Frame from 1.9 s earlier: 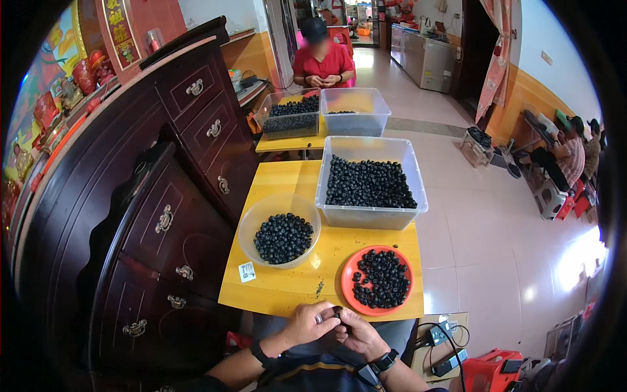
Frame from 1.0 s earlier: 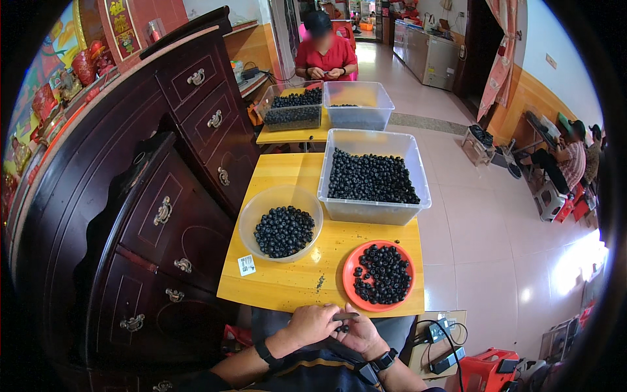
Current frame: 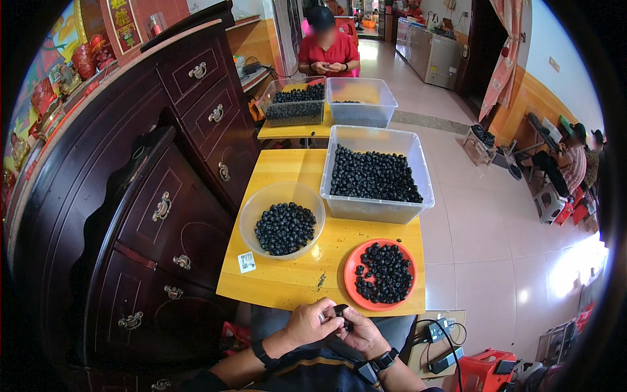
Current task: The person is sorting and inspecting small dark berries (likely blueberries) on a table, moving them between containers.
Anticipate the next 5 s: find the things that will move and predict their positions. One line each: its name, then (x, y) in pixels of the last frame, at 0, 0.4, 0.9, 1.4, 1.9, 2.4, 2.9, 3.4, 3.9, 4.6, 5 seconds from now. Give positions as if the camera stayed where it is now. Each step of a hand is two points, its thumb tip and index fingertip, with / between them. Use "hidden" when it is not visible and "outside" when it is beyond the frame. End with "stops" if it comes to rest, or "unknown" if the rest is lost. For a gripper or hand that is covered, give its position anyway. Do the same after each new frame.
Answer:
small knife: (334, 311) (332, 313) (327, 304) (337, 311) (338, 311) (335, 308) (305, 273) (303, 280) (311, 274) (341, 319) (340, 320)
left hand: (341, 318)/(333, 313) (338, 319)/(332, 313) (336, 314)/(331, 313) (345, 321)/(330, 315) (345, 317)/(328, 316) (343, 317)/(334, 310) (315, 276)/(310, 262) (300, 293)/(299, 276) (303, 284)/(306, 269) (335, 323)/(338, 315) (336, 328)/(333, 321)
right hand: (344, 307)/(339, 310) (345, 312)/(342, 313) (354, 304)/(347, 306) (348, 309)/(345, 309) (350, 309)/(346, 310) (349, 307)/(345, 307) (350, 308)/(338, 310) (353, 309)/(341, 311) (359, 304)/(341, 306) (349, 309)/(335, 304) (340, 319)/(339, 317)

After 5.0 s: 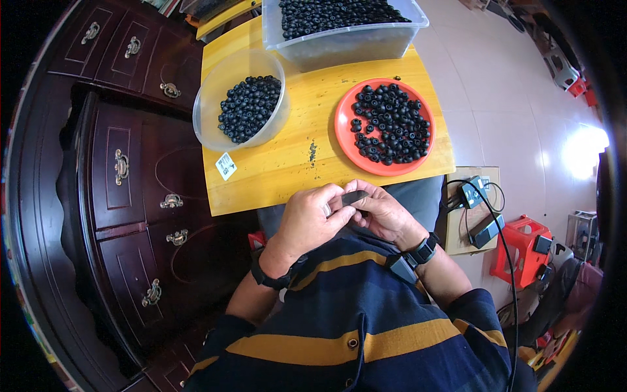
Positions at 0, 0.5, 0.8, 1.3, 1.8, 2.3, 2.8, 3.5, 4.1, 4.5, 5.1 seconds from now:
small knife: (350, 198) (354, 199) (349, 190) (345, 187) (366, 193) (373, 192) (232, 124) (373, 198) (360, 201) (337, 194) (348, 175)
handful of dark berries: (363, 213) (367, 211) (369, 209) (369, 202) (372, 202) (377, 203) (382, 204) (378, 205) (362, 199) (351, 194) (367, 182)
left hand: (348, 209)/(342, 202) (351, 207)/(344, 203) (357, 197)/(344, 201) (360, 198)/(355, 201) (379, 209)/(355, 201) (379, 202)/(360, 196) (258, 122)/(239, 106) (374, 212)/(366, 206) (365, 210)/(355, 211) (351, 200)/(350, 189) (371, 187)/(377, 171)
right hand: (350, 197)/(348, 194) (359, 189)/(357, 190) (362, 188)/(358, 189) (373, 188)/(368, 192) (378, 191)/(374, 190) (381, 187)/(381, 187) (394, 174)/(373, 178) (377, 178)/(357, 170) (360, 184)/(346, 178) (371, 173)/(356, 168) (375, 174)/(369, 176)

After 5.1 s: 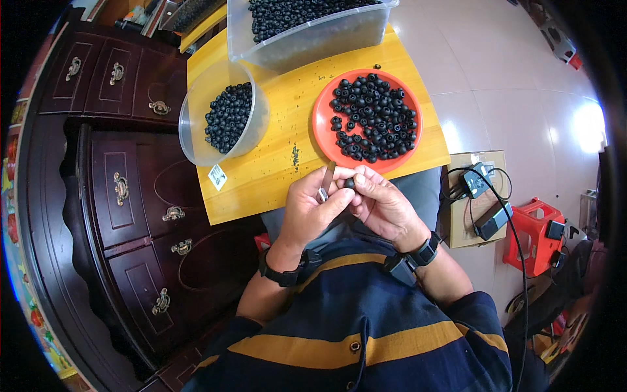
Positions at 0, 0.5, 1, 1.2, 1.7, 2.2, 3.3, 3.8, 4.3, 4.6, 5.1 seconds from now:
small knife: (327, 179) (332, 172) (350, 184) (348, 187) (353, 192) (346, 197) (347, 199) (334, 211) (316, 199) (328, 197) (333, 200)
handful of dark berries: (350, 184) (363, 180) (354, 191) (352, 194) hidden hidden hidden hidden (344, 189) (342, 199) (342, 204)
left hand: (352, 191)/(358, 172) (353, 177)/(351, 167) (364, 198)/(345, 184) (362, 201)/(341, 191) (362, 203)/(338, 199) (345, 200)/(343, 188) (347, 209)/(341, 192) (342, 210)/(337, 197) (328, 204)/(315, 205) (339, 209)/(322, 207) (342, 211)/(326, 210)
right hand: (358, 175)/(352, 177) (372, 167)/(361, 168) (362, 178)/(358, 181) (360, 181)/(357, 184) (364, 183)/(360, 185) (356, 184)/(352, 187) (357, 188)/(339, 187) (350, 189)/(335, 190) (354, 180)/(344, 185) (348, 186)/(340, 192) (348, 194)/(343, 200)

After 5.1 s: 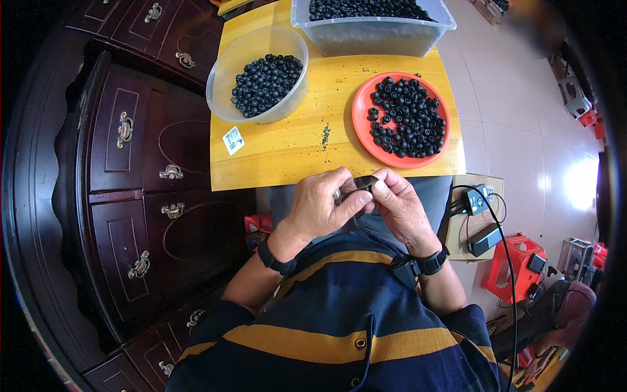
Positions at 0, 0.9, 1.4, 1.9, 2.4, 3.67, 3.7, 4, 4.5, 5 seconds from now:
small knife: (360, 183) (368, 182) (375, 181) (295, 119) (302, 144) (301, 142) (301, 142) (298, 138) (298, 138) (289, 134)
left hand: (368, 195)/(349, 192) (378, 194)/(352, 192) (371, 186)/(364, 177) (296, 133)/(285, 126) (302, 158)/(296, 144) (304, 153)/(296, 150) (304, 153)/(296, 149) (303, 150)/(293, 148) (303, 149)/(293, 148) (297, 148)/(288, 144)
right hand: (377, 180)/(370, 185) (381, 173)/(373, 182) (380, 172)/(369, 178) (387, 178)/(370, 182) (371, 172)/(372, 155) (361, 152)/(377, 141) (361, 151)/(377, 141) (361, 145)/(373, 138) (363, 136)/(373, 130) (356, 127)/(366, 123)

